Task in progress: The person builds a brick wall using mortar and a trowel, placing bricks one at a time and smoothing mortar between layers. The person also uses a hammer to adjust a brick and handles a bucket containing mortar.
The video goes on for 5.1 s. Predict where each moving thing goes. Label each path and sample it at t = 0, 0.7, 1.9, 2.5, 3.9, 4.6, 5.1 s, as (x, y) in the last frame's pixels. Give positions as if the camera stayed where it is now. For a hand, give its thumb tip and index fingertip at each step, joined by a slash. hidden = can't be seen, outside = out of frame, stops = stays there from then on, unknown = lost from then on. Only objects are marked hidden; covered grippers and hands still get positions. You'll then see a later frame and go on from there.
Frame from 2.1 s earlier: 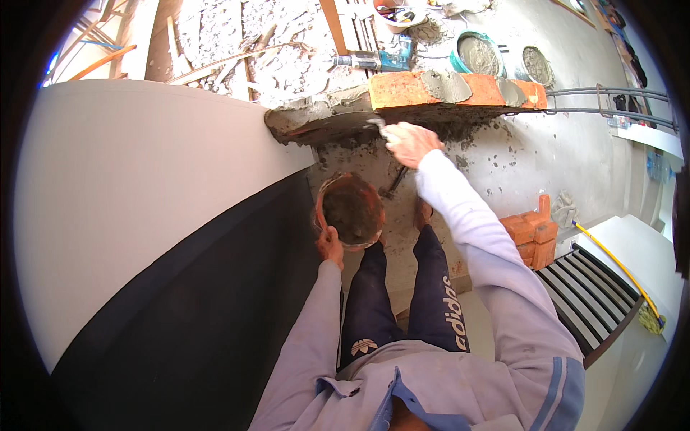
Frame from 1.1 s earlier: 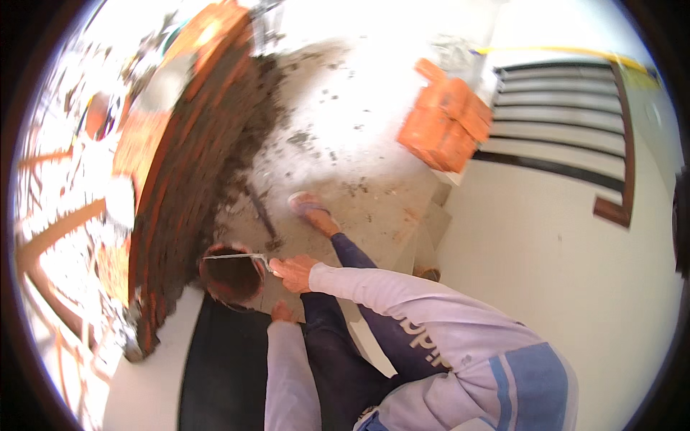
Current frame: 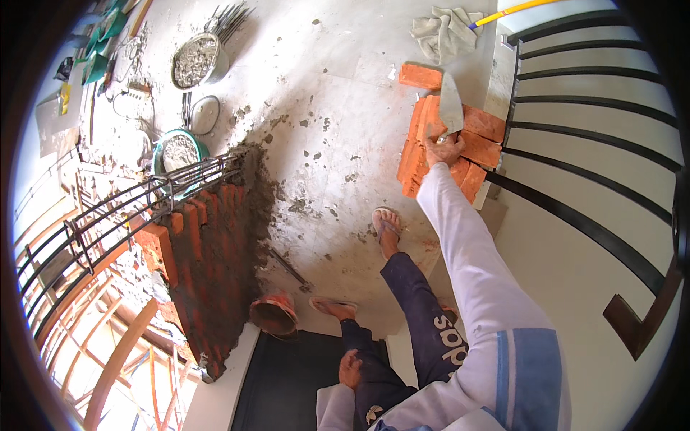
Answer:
steel trowel with wooden handle: (451, 108) (216, 360) (172, 358) (182, 382) (189, 380) (190, 368) (223, 359)
orange clay brick: (433, 116) (254, 351) (204, 352) (204, 353) (204, 356) (200, 373) (197, 376)
left hand: (361, 362)/(357, 352) (258, 405)/(258, 374) (203, 362)/(208, 357) (204, 359)/(211, 358) (208, 359)/(214, 358) (215, 377)/(208, 378) (204, 382)/(193, 375)
right hand: (425, 138)/(450, 130) (283, 406)/(287, 391) (192, 372)/(191, 363) (185, 380)/(176, 376) (196, 382)/(189, 376) (200, 370)/(192, 366) (234, 361)/(225, 357)

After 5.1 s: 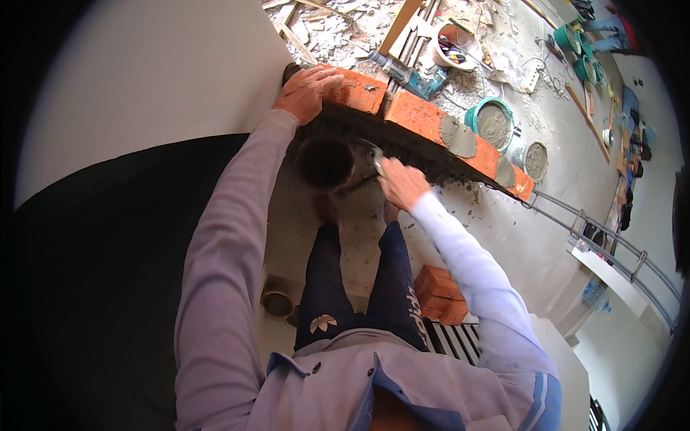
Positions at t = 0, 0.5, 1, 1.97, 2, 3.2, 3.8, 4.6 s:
steel trowel with wooden handle: (373, 153) (429, 104) (409, 88) hidden hidden (431, 114) (412, 145) (368, 124)
left hand: (316, 84)/(339, 72) (328, 108)/(345, 91) (342, 123)/(355, 99) (348, 295)/(337, 278) (350, 296)/(339, 278) (348, 282)/(339, 267) (342, 278)/(334, 264) (331, 271)/(325, 258)
right hand: (382, 180)/(387, 167) (436, 149)/(442, 129) (435, 105)/(439, 107) (340, 167)/(341, 159) (342, 169)/(343, 161) (439, 174)/(445, 155) (419, 181)/(417, 191) (371, 163)/(365, 162)

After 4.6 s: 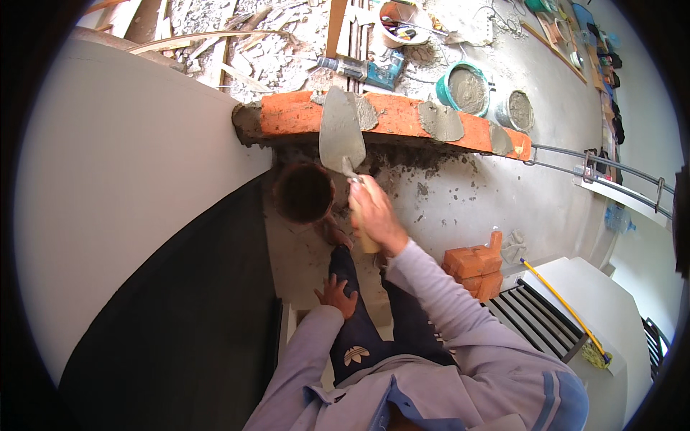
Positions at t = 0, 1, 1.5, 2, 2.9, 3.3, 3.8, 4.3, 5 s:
steel trowel with wooden handle: (343, 142) (425, 97) (375, 206) (478, 279) (487, 301) (491, 311) (475, 266) (374, 190) hidden
metal brick hammer: (364, 189) (364, 189) (364, 189) (364, 189) (364, 189) (364, 189) (364, 189) (364, 189) (426, 234)
left hand: (355, 295)/(345, 283) (310, 255)/(303, 261) (300, 219)/(288, 237) (360, 300)/(350, 302) unknown
right hand: (360, 184)/(352, 184) (483, 143)/(465, 118) (399, 238)/(401, 232) (468, 283)/(468, 284) (360, 360)/(361, 355) (473, 322)/(470, 323) (471, 311)/(493, 288) (423, 363)/(422, 365) (414, 270)/(414, 269)

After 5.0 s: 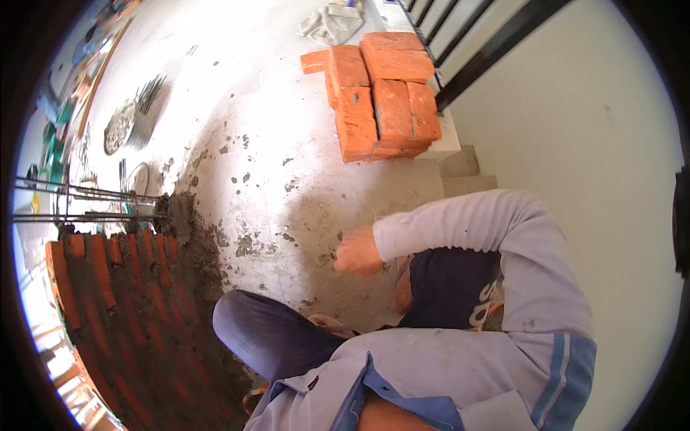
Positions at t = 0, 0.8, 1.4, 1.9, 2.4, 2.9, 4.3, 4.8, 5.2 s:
metal brick hammer: (293, 260) (343, 129) (413, 115) (272, 209) (249, 234) (248, 231) (267, 265) (279, 249) (279, 249)
orange clay brick: (356, 121) (356, 121) (343, 134) (241, 227) (244, 231) stops
small orange brick piece: hidden hidden hidden hidden hidden hidden (193, 289) outside hidden
left hand: (258, 316)/(255, 318) (335, 121)/(323, 105) (327, 140)/(328, 145) (220, 230)/(226, 229) (228, 244)/(230, 244) (223, 252)/(222, 254) (199, 300)/(190, 283) outside/(192, 421) unknown
right hand: (362, 269)/(361, 266) (375, 172)/(375, 162) (427, 157)/(429, 153) (284, 229)/(290, 223) (265, 242)/(270, 235) (260, 247)/(262, 240) (279, 271)/(284, 264) outside unknown

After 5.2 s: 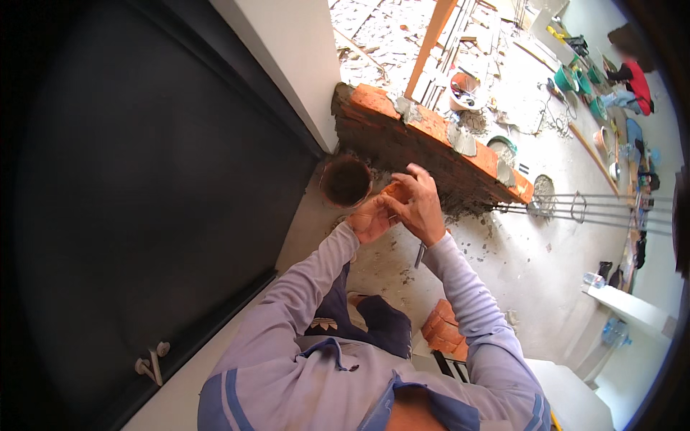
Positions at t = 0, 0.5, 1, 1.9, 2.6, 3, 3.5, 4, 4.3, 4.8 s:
orange mortar bucket: (346, 180) (346, 180) (346, 180) (346, 180) (355, 178) (353, 176) (340, 192) (334, 176) (326, 169) (335, 158)
steel trowel with wooden handle: hidden (390, 177) (390, 177) (390, 177) (402, 197) (401, 215) (396, 211) (387, 164) (355, 205) (377, 178)
small orange brick piece: (395, 194) (365, 89) (346, 87) stops
left hand: (386, 194)/(404, 185) (354, 146)/(360, 146) (362, 286)/(349, 271) (347, 278)/(334, 261) (329, 188)/(330, 195) (324, 182)/(328, 192) (303, 183)/(299, 201) (313, 138)/(309, 153) (308, 137)/(307, 145) (289, 171)/(294, 190)
right hand: (385, 198)/(402, 171) (363, 104)/(371, 75) (348, 98)/(354, 74) (340, 110)/(348, 88) (376, 200)/(375, 193) (401, 226)/(396, 221) (473, 266)/(437, 236) (429, 189)/(423, 176) (395, 232)/(374, 213) (419, 213)/(407, 191)

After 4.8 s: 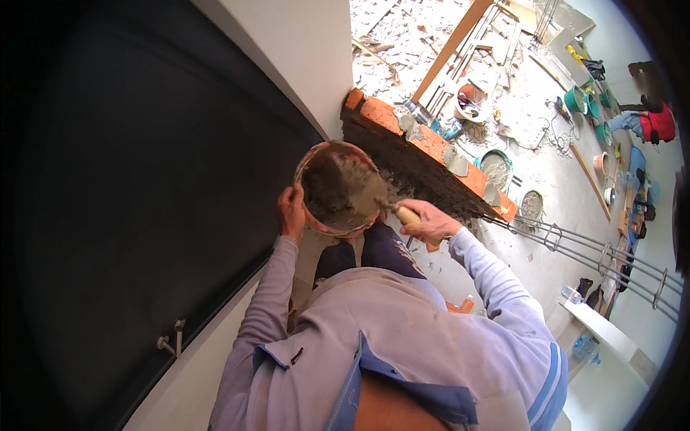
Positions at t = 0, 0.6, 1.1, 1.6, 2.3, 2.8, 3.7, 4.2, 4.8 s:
orange mortar bucket: (339, 189) (311, 207) (319, 199) (309, 192) (304, 200) (301, 206) (334, 191) (305, 207) (301, 214)
steel trowel with wooden handle: (372, 194) (388, 106) (379, 122) (367, 116) (364, 112) (360, 181) (354, 212) (383, 126) (389, 125)
left hand: (297, 183)/(300, 198) (273, 254)/(283, 260) (284, 241)/(293, 252) (281, 231)/(287, 247) (284, 227)/(287, 239) (283, 207)/(281, 217) (309, 193)/(308, 207) (291, 243)/(296, 245) (288, 256)/(297, 262)
right hand: (403, 233)/(395, 211) (392, 141)/(397, 132) (380, 149)/(387, 148) (376, 138)/(378, 145) (374, 130)/(372, 137) (377, 194)/(380, 191) (393, 214)/(380, 207) (409, 126)/(411, 133) (417, 152)/(420, 143)

